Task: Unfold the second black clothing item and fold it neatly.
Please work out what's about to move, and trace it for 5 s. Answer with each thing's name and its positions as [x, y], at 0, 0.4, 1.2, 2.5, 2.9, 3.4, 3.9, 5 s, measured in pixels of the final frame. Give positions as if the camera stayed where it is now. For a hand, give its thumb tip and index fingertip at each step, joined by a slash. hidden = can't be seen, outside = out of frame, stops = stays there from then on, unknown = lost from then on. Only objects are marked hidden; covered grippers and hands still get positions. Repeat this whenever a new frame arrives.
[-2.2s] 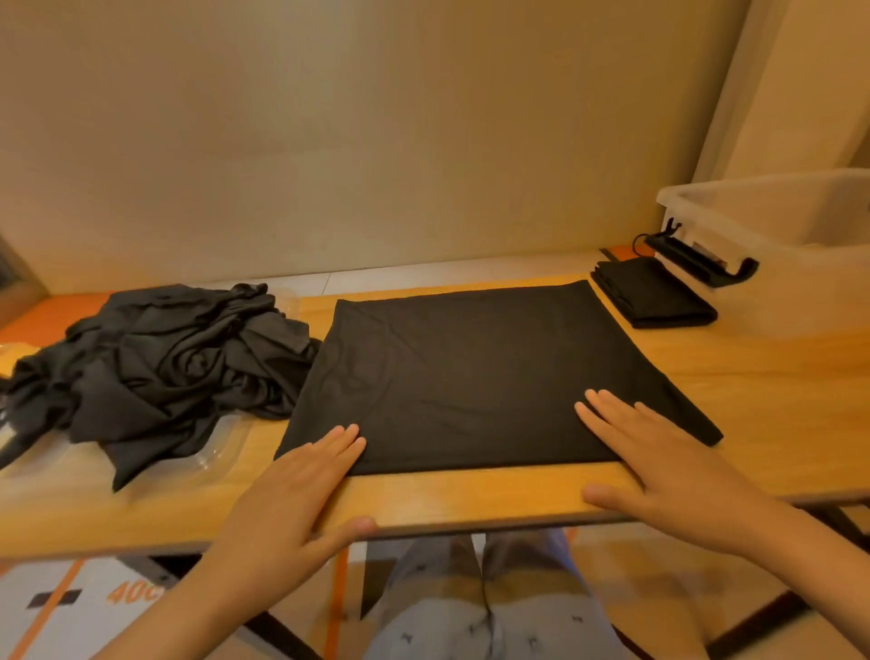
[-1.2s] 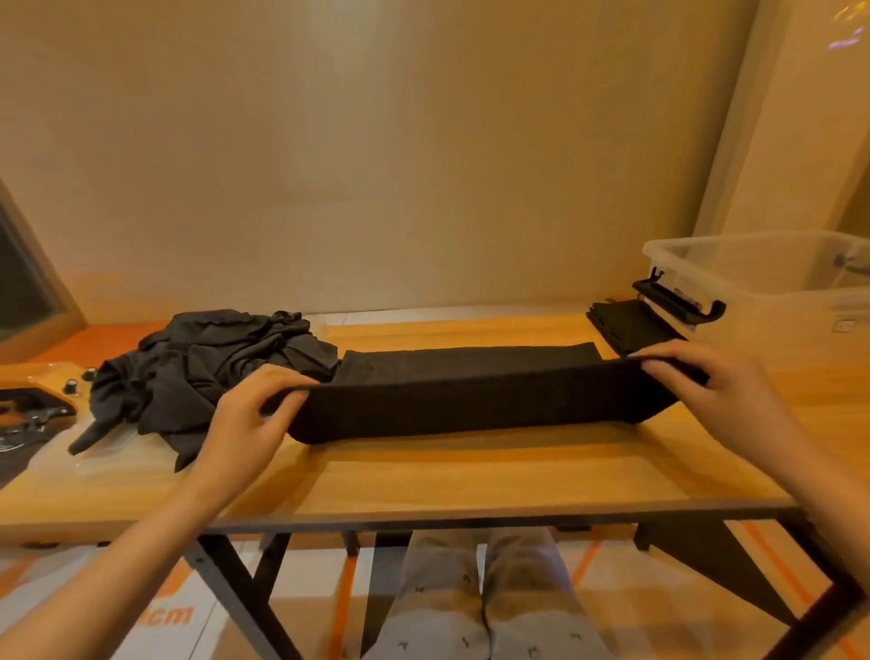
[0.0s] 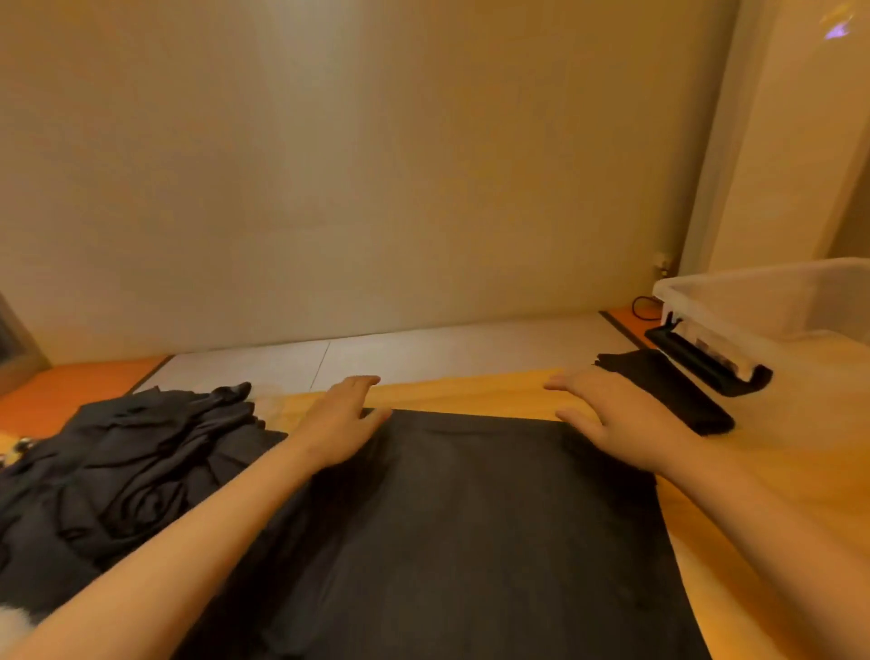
black shirt: [469, 544] [480, 525] [469, 502] [449, 541] [452, 546] [456, 501] [455, 503] [456, 522]
left hand: [390, 404]/[378, 372] [434, 471]/[422, 417] [462, 461]/[452, 414] [396, 605]/[384, 504] [371, 557]/[366, 473] [446, 439]/[442, 401] [403, 423]/[392, 393] [397, 418]/[386, 403]
right hand: [553, 407]/[539, 376] [542, 478]/[538, 435] [501, 477]/[509, 431] [503, 536]/[490, 481] [539, 501]/[534, 447] [452, 434]/[443, 400] [499, 411]/[497, 382] [497, 398]/[498, 382]

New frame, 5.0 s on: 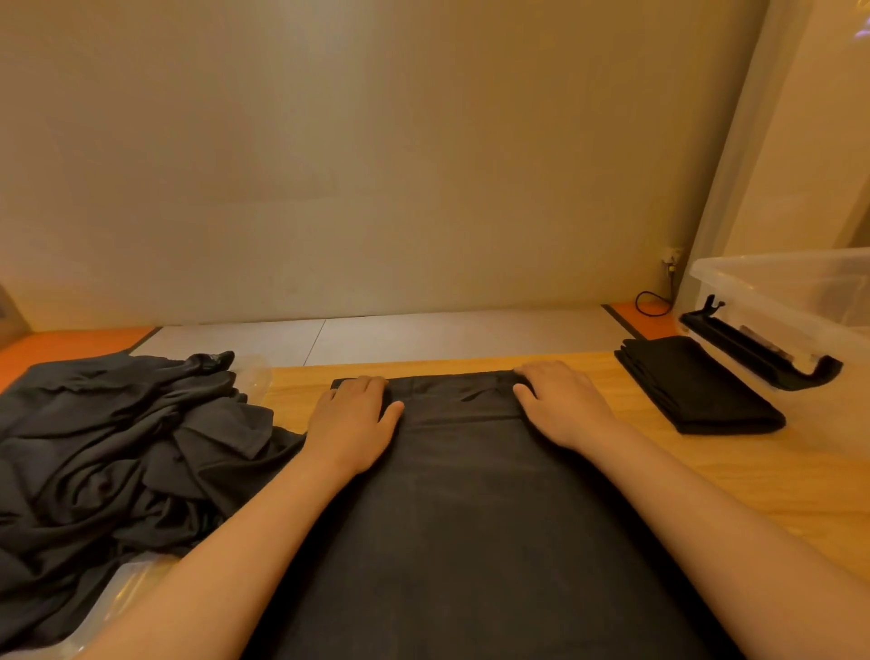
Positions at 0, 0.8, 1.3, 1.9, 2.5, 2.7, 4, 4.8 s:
black shirt: [462, 517] [461, 481] [470, 478] [473, 541] [477, 598] [476, 575] [470, 437] [461, 450]
left hand: [399, 398]/[387, 380] [403, 373]/[388, 342] [426, 427]/[421, 376] [403, 599]/[429, 498] outside/[347, 656] outside/[290, 636] [358, 345]/[367, 367] [348, 375]/[347, 375]
right hand: [514, 380]/[514, 363] [515, 370]/[512, 344] [513, 404]/[517, 366] [569, 558]/[522, 467] outside/[612, 658] outside/[673, 629] [582, 334]/[573, 339] [551, 351]/[557, 348]

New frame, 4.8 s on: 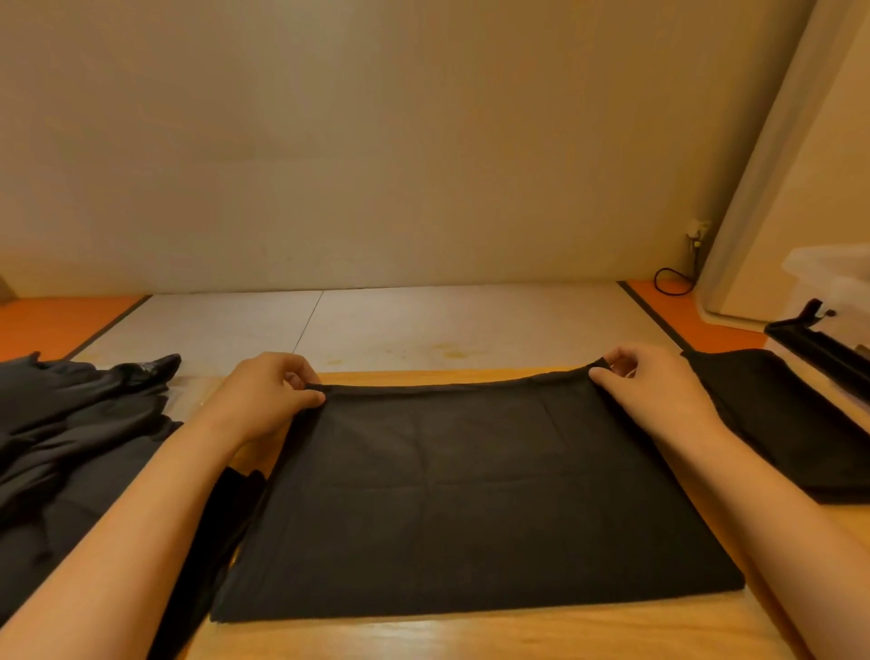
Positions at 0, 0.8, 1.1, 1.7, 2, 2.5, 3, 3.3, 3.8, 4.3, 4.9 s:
black shirt: [469, 497] [470, 494] [467, 489] [464, 489] [534, 546] [551, 648] outside outside outside outside outside
left hand: [324, 392]/[322, 392] [316, 396]/[321, 394] [313, 389]/[325, 377] [509, 583]/[492, 472] [390, 507]/[451, 448] outside/[485, 592] outside/[469, 623] outside/[460, 631] outside/[391, 642] outside/[324, 631] [441, 543]/[438, 444]
right hand: [590, 366]/[596, 360] [592, 373]/[582, 366] [594, 369]/[590, 359] [558, 492]/[514, 448] outside/[539, 543] outside/[484, 577] outside/[499, 631] outside/[633, 595] outside/[571, 587] outside/[624, 586] [443, 539]/[441, 448]

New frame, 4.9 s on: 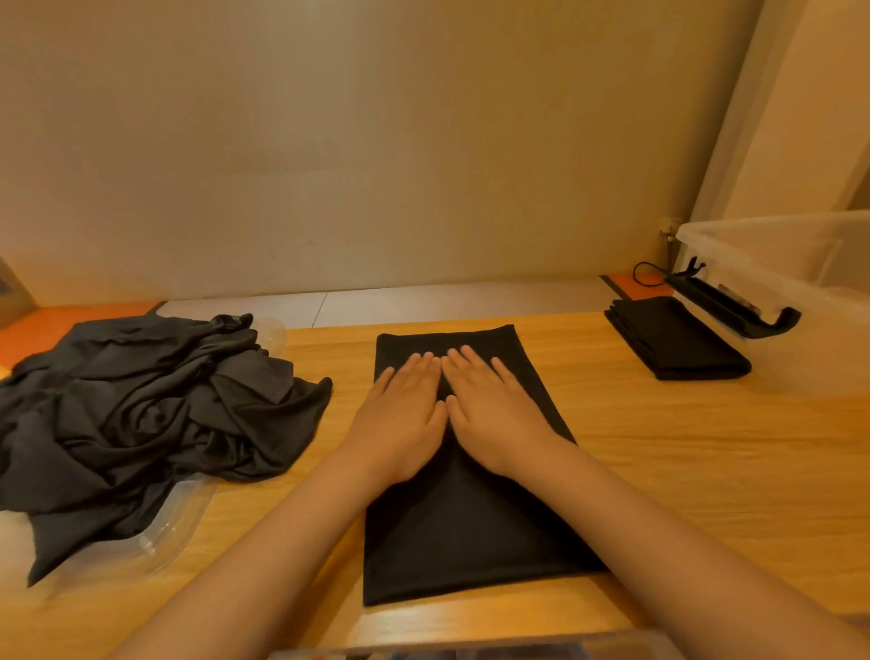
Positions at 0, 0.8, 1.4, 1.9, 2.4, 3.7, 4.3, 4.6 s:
black shirt: [465, 460] [470, 463] [468, 438] [466, 437] [467, 446] [479, 463] [492, 510] [498, 508]
left hand: [445, 388]/[441, 340] [406, 379]/[392, 345] [438, 333]/[446, 329] [448, 359]/[443, 326] [408, 341]/[394, 313] [411, 645]/[428, 544] outside/[422, 612] [399, 568]/[414, 541]
right hand: [446, 387]/[443, 344] [496, 369]/[504, 340] [447, 327]/[444, 321] [452, 352]/[445, 326] [498, 322]/[504, 299] [580, 621]/[560, 524] [623, 639]/[587, 591] [627, 535]/[589, 505]

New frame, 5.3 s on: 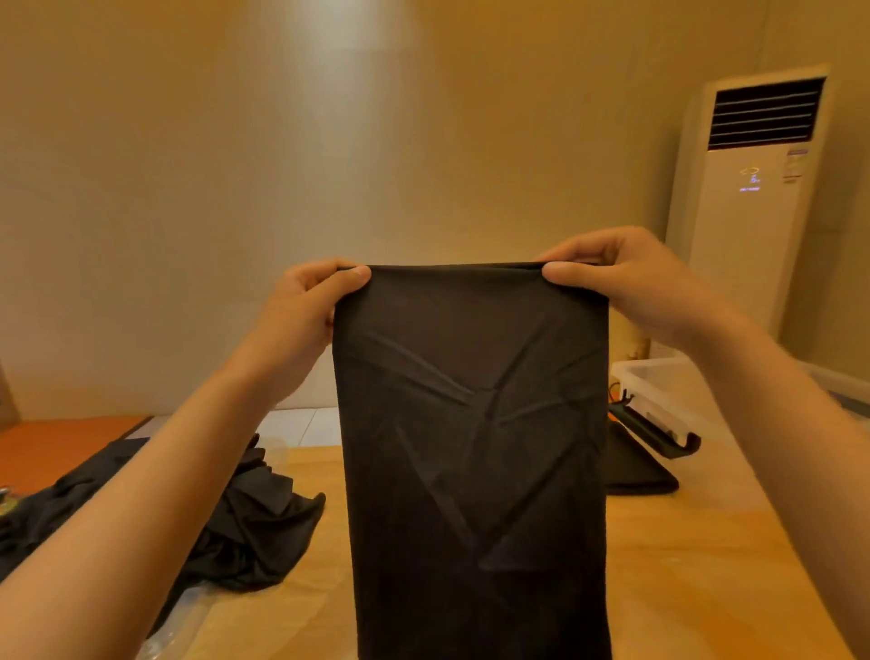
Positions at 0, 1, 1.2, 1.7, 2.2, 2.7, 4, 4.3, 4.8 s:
black shirt: [476, 463] [449, 540] [448, 541] [444, 539] [439, 548] [441, 550] [442, 557] [445, 575] [466, 613]
left hand: [367, 271]/[384, 284] [397, 450]/[402, 448] [394, 448]/[400, 445] [374, 435]/[383, 433] [362, 439]/[372, 435] [376, 437]/[377, 443] [373, 437]/[373, 431] [374, 508]/[381, 497] [398, 635]/[407, 620]
right hand: [542, 269]/[528, 271] [477, 446]/[479, 446] [480, 443]/[484, 439] [472, 427]/[473, 426] [466, 435]/[463, 430] [465, 436]/[464, 431] [478, 414]/[475, 409] [501, 459]/[497, 454] [550, 565]/[548, 561]

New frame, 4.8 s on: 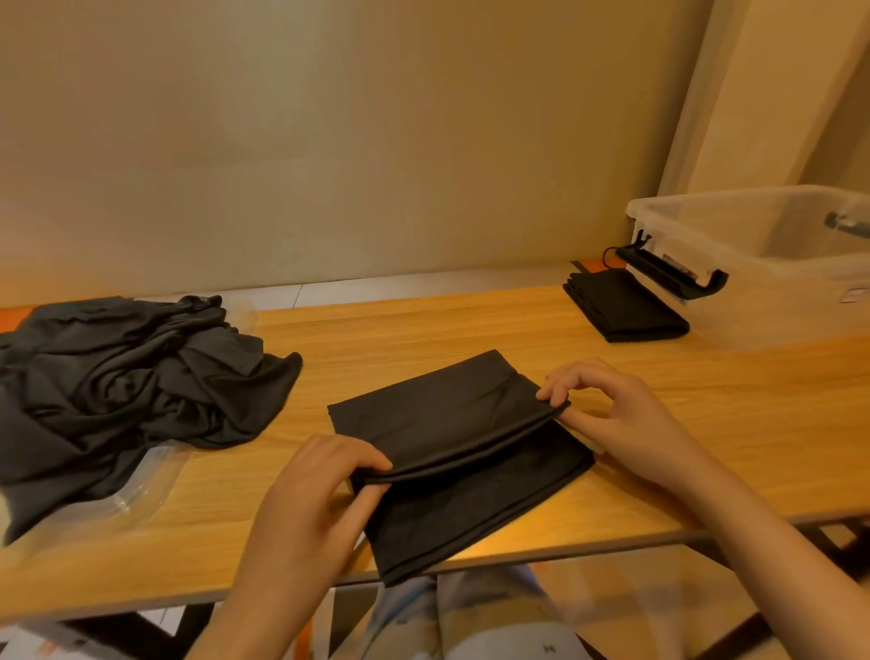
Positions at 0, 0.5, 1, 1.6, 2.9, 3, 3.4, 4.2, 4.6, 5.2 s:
black shirt: [459, 460] [467, 471] [438, 413] [438, 414] [440, 430] stops
left hand: [383, 486]/[394, 471] [403, 523]/[419, 508] [366, 405]/[384, 395] [358, 468]/[368, 455] [414, 528]/[406, 425] [424, 535]/[414, 442] [415, 555]/[415, 481] [443, 586]/[432, 486] [417, 394]/[409, 354] [371, 398]/[351, 361]
right hand: [552, 411]/[550, 407] [570, 436]/[562, 435] [508, 376]/[495, 372] [535, 429]/[519, 417] [469, 513]/[449, 431] [465, 523]/[450, 434] [488, 523]/[487, 476] [470, 560]/[471, 489] [420, 399]/[409, 363] [491, 380]/[489, 348]

